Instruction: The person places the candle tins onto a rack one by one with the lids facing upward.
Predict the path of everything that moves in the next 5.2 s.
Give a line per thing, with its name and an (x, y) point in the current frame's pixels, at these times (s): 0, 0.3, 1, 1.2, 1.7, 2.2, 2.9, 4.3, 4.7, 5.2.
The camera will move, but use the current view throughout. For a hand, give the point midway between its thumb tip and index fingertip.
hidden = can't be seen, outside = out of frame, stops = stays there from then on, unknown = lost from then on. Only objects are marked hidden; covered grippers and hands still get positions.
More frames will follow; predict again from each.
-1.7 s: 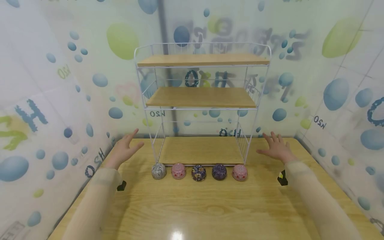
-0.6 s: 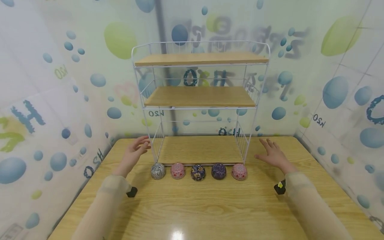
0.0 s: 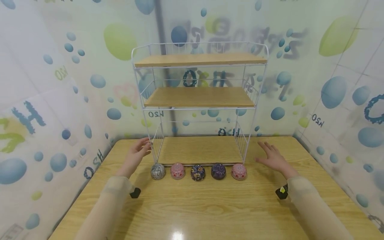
right hand: (254, 151) (254, 150) (251, 153) (249, 154) (247, 159) (241, 163) (237, 168) (235, 170) stops

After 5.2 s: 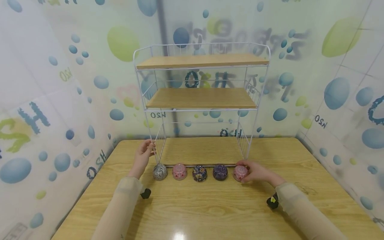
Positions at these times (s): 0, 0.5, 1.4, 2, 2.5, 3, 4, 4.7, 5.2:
pink patterned candle tin: (241, 173) (241, 173) (240, 172) (240, 170) (240, 168) (238, 166) (236, 164) stops
right hand: (236, 174) (236, 174) (235, 171) (235, 170) (235, 167) (234, 163) (231, 163) stops

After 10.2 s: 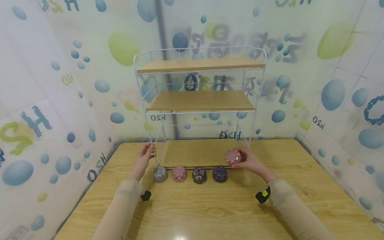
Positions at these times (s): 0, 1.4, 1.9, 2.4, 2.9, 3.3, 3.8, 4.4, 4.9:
pink patterned candle tin: (233, 157) (228, 150) (226, 146) (224, 143) (221, 139) (220, 132) (216, 129) (211, 123) (207, 119)
right hand: (229, 158) (224, 150) (223, 147) (220, 144) (217, 140) (216, 133) (211, 129) (206, 123) (203, 119)

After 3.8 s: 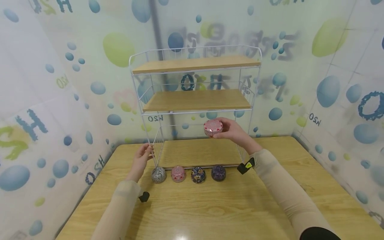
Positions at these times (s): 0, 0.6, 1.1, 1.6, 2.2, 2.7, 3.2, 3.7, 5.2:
pink patterned candle tin: (213, 128) (208, 122) (204, 119) (200, 115) (195, 107) (188, 101) (185, 92) (182, 86) (173, 64)
right hand: (209, 129) (204, 123) (200, 119) (196, 116) (191, 108) (185, 101) (181, 94) (178, 87) (169, 66)

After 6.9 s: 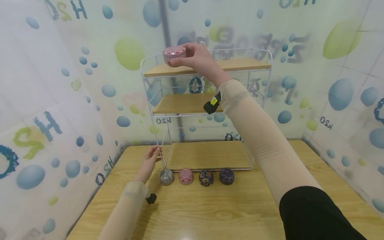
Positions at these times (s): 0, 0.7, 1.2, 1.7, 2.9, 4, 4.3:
pink patterned candle tin: (175, 55) (167, 55) (165, 55) (164, 61) (163, 64) stops
right hand: (169, 58) (162, 58) (160, 60) (160, 65) (162, 62) (169, 61) (180, 60)

